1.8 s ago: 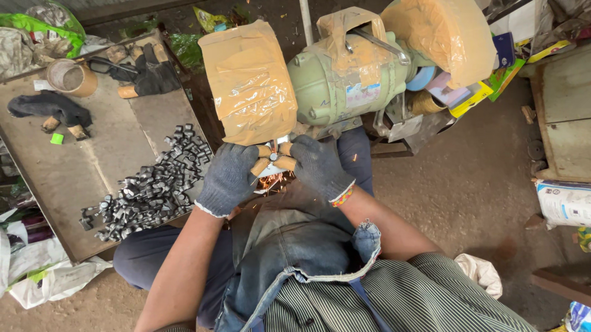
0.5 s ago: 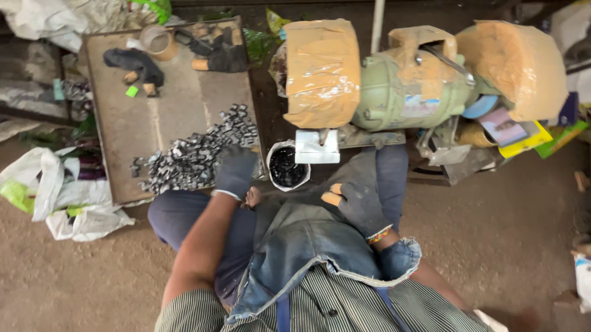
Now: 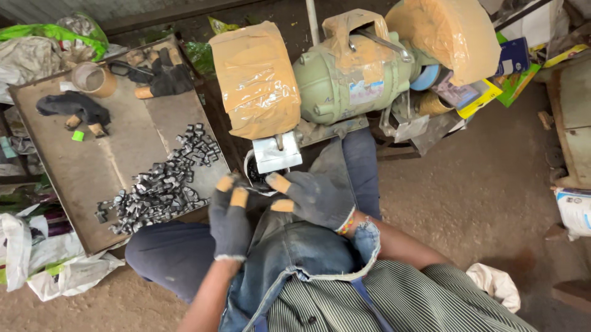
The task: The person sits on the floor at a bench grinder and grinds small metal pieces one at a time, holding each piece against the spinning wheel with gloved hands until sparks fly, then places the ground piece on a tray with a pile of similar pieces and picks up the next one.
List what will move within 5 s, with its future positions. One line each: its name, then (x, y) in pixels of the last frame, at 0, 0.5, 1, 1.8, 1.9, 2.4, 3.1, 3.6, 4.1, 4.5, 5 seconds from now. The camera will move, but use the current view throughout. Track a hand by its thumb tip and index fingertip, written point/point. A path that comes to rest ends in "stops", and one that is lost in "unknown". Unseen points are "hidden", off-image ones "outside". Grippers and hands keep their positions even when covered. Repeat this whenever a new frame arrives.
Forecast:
small metal piece: (238, 180) (287, 158) (283, 154) (272, 155) (271, 156) hidden hidden hidden hidden hidden hidden
small metal piece: hidden hidden hidden hidden hidden hidden (271, 173) (286, 151) (283, 152) (279, 152) (273, 155)
left hand: (240, 189)/(237, 176) (278, 163)/(264, 149) (271, 161)/(268, 154) (265, 164)/(258, 152) (267, 166)/(261, 155) (236, 192)/(238, 177) (268, 181)/(257, 163) (278, 155)/(271, 143) (272, 160)/(270, 151) (259, 161)/(264, 151) (268, 166)/(262, 155)
right hand: (277, 209)/(274, 180) (293, 166)/(293, 156) (290, 163)/(287, 158) (281, 153)/(295, 145) (286, 159)/(282, 155) (301, 198)/(307, 188) (280, 190)/(279, 170) (288, 158)/(291, 148) (289, 162)/(287, 153) (287, 156)/(291, 144) (282, 157)/(292, 146)

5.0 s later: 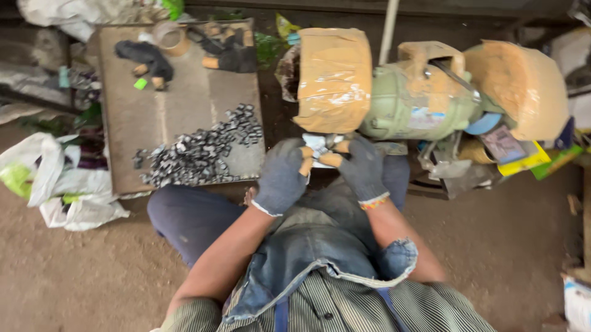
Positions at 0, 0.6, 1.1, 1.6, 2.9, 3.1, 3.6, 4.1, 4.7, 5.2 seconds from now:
small metal piece: hidden hidden hidden (328, 153) (320, 183) hidden hidden hidden hidden hidden
small metal piece: hidden hidden hidden hidden hidden hidden (315, 171) (328, 153) (322, 153) (314, 163)
left hand: (309, 164)/(306, 152) (237, 178)/(241, 172) (317, 188)/(324, 170) (318, 156)/(317, 145) (304, 190)/(306, 175) (242, 149)/(247, 138) (314, 183)/(313, 169) (321, 159)/(321, 146) (311, 158)/(310, 149) (306, 174)/(304, 163)
right hand: (323, 160)/(336, 152) (324, 205)/(331, 195) (324, 181)/(329, 164) (328, 162)/(332, 153) (324, 188)/(332, 180) (327, 196)/(334, 190) (314, 197)/(320, 178) (327, 160)/(334, 152) (323, 161)/(331, 149) (322, 170)/(328, 164)

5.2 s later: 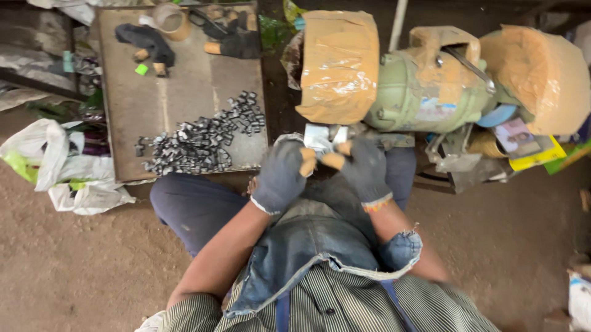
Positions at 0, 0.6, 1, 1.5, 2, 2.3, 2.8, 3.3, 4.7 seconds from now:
small metal piece: hidden hidden (326, 177) (335, 143) (329, 144) (325, 146) (323, 175) hidden hidden
left hand: (310, 165)/(308, 154) (225, 139)/(221, 125) (321, 180)/(320, 153) (326, 149)/(323, 137) (320, 151)/(318, 140) (315, 150)/(317, 139) (311, 182)/(310, 167) (226, 131)/(232, 119) (315, 148)/(318, 138)
right hand: (327, 162)/(333, 156) (323, 188)/(331, 181) (321, 188)/(326, 170) (332, 153)/(341, 143) (330, 152)/(339, 140) (329, 150)/(342, 143) (332, 184)/(333, 177) (330, 191)/(340, 181) (328, 152)/(338, 142)

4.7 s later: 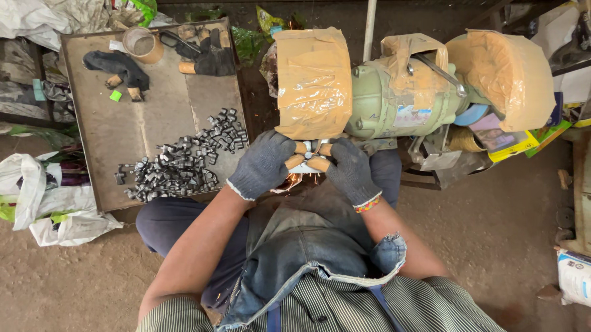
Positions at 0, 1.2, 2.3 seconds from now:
left hand: (297, 159)/(299, 150) (205, 152)/(196, 140) (303, 161)/(304, 151)
right hand: (311, 163)/(319, 151) (315, 202)/(321, 190) (315, 165)/(320, 154)

